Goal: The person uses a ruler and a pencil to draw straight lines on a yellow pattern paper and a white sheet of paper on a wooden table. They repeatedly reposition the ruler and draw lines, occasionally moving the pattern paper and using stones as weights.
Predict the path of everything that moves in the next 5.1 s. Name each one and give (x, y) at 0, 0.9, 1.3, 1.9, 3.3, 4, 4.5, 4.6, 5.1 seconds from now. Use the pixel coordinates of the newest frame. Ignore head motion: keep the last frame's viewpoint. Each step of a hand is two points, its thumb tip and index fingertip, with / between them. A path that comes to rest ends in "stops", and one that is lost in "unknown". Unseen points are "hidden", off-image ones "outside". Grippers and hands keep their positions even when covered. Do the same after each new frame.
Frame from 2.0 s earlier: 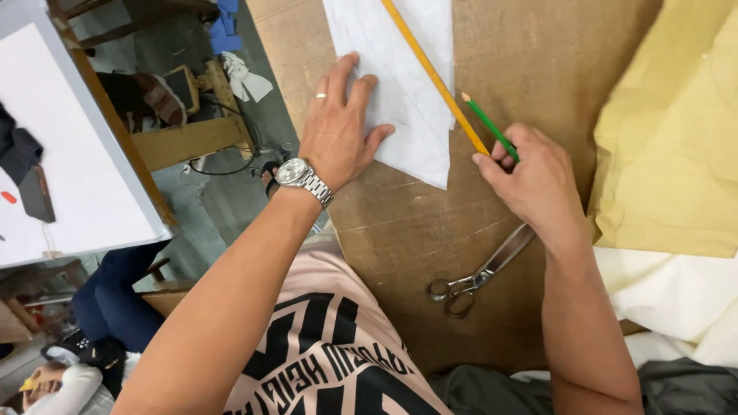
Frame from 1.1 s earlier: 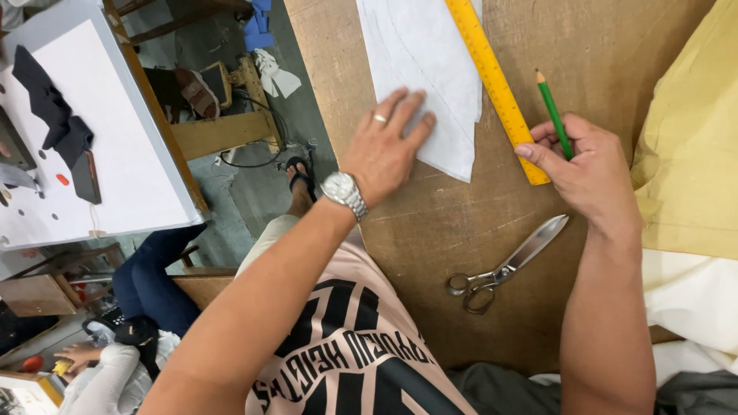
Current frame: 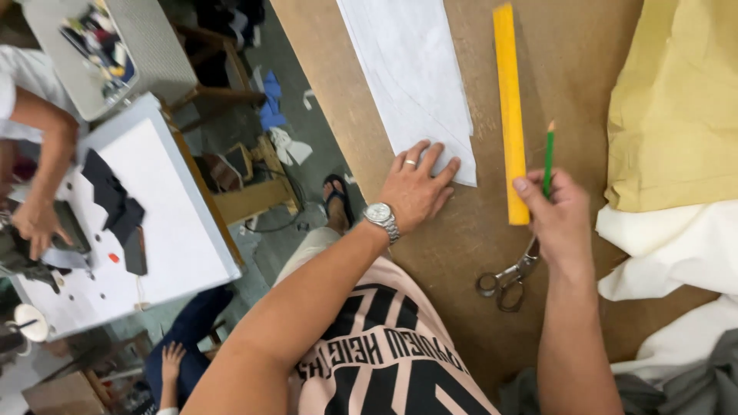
yellow ruler: (511, 113) (518, 159) (519, 166) (519, 166) (519, 166) (444, 211) (407, 88) (404, 89) (400, 89)
green pencil: (549, 161) (506, 206) (418, 144) (400, 120) (454, 176) (417, 229) (348, 85) (379, 113) (364, 155)
left hand: (451, 189)/(457, 160) (440, 187)/(454, 160) (346, 54)/(368, 25) (353, 110)/(382, 99) (366, 80)/(386, 69) (405, 81)/(419, 100) (398, 87)/(429, 109) (388, 81)/(428, 107) (384, 80)/(429, 111)
right hand: (519, 180)/(526, 178) (485, 209)/(498, 217) (408, 147)/(418, 147) (385, 127)/(401, 127) (440, 175)/(452, 177) (399, 217)/(399, 223) (343, 73)/(347, 83) (355, 102)/(364, 111) (345, 149)/(349, 152)

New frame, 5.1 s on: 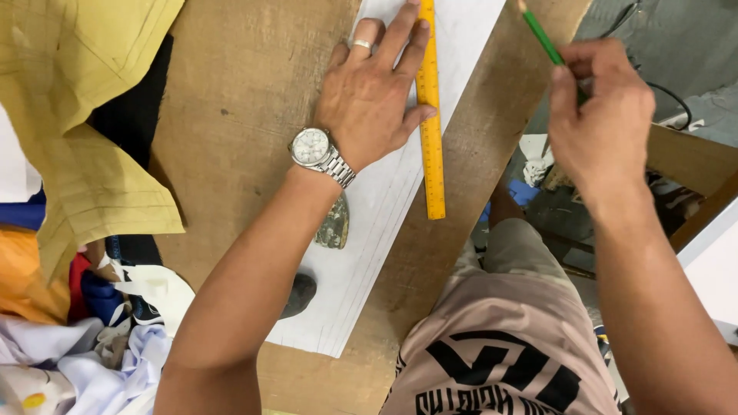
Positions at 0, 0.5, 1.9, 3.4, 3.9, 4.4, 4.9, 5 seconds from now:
yellow ruler: (429, 86) (426, 90) (429, 111) (429, 124) (423, 131) (412, 123) (401, 114) (400, 149)
green pencil: (545, 41) (500, 34) (488, 87) (476, 135) (468, 145) (501, 119) (501, 153) (492, 153)
left hand: (435, 113)/(422, 28) (431, 114)/(420, 28) (436, 138)/(430, 56) (433, 147)/(433, 74) (425, 156)/(434, 83) unknown
right hand: (559, 73)/(558, 64) (510, 43)/(501, 24) (523, 88)/(502, 85) (509, 138)/(497, 137) (496, 149)/(489, 149) (530, 130)/(521, 121) (520, 176)/(517, 162) (514, 175)/(510, 158)

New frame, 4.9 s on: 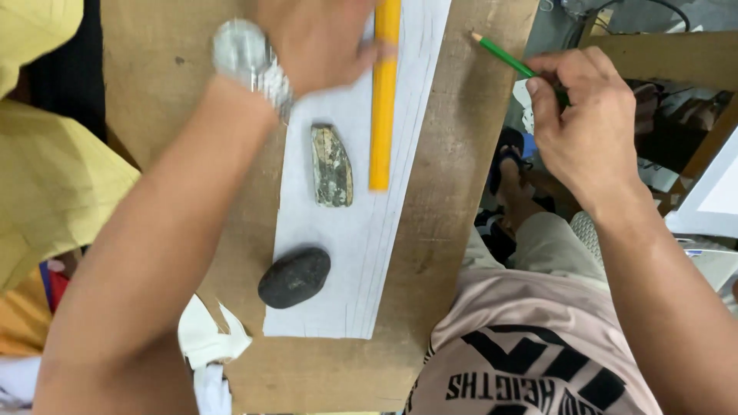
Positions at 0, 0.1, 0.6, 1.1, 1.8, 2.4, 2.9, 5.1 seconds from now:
yellow ruler: (386, 46) (392, 83) (413, 92) (414, 95) (415, 97) (408, 119) hidden (382, 193)
green pencil: (510, 60) (500, 64) (479, 47) (474, 68) (467, 103) (463, 115) (450, 152) (421, 227)
left hand: (387, 47)/(362, 12) (398, 110)/(409, 23) (419, 122)/(426, 28) (415, 122)/(427, 29) (415, 116)/(425, 40) (406, 146)/(422, 65) unknown
right hand: (538, 81)/(531, 66) (531, 83)/(522, 64) (519, 63)/(505, 44) (512, 79)/(497, 66) (508, 111)/(488, 101) (498, 122)/(485, 110) (479, 157)/(473, 155) (444, 243)/(434, 230)

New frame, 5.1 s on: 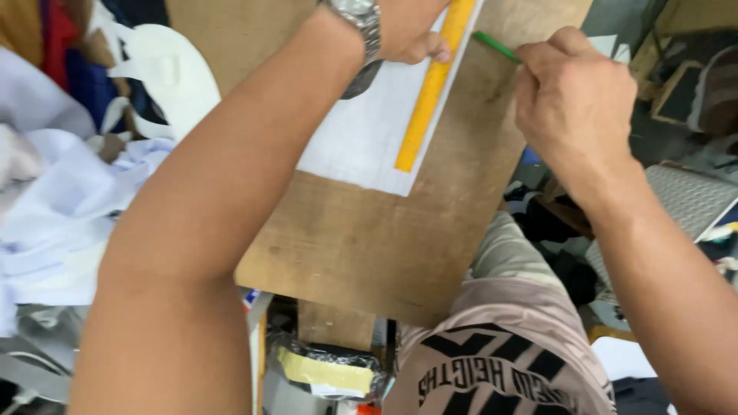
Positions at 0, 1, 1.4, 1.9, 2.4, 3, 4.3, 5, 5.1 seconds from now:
yellow ruler: (446, 40) (415, 118) (402, 148) (400, 156) (400, 140) (370, 193) outside outside outside
green pencil: (500, 48) (473, 87) (463, 115) (441, 157) (455, 234) (584, 188) outside outside outside
left hand: (454, 55)/(435, 28) (412, 137)/(434, 66) (398, 166)/(424, 101) (394, 172)/(418, 109) (391, 152)/(417, 101) (374, 205)/(363, 179) outside outside outside
right hand: (527, 69)/(514, 59) (504, 115)/(504, 123) (493, 130)/(489, 133) (475, 169)/(471, 189) (478, 252)/(473, 243) (614, 198)/(595, 186) outside outside outside

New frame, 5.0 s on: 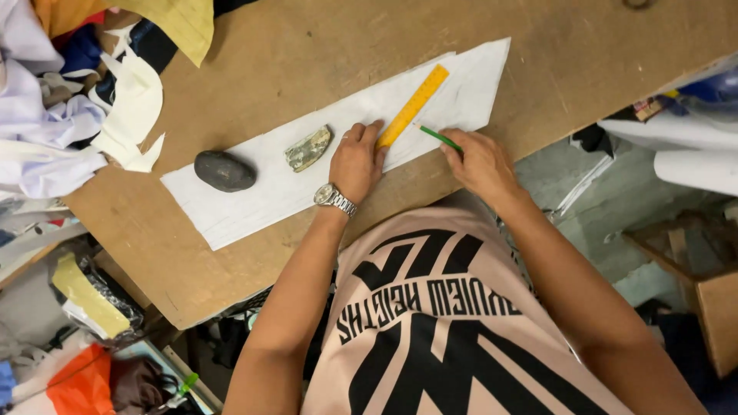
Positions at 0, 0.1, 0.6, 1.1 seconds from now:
green pencil: (439, 137) (440, 142) (451, 134) (496, 122)
left hand: (384, 152)/(383, 123) (385, 153)/(388, 126) (383, 158)/(390, 132) (450, 162)/(439, 115)
right hand: (446, 147)/(440, 135) (444, 149)/(441, 137) (446, 147)/(449, 130) (480, 131)/(495, 119)

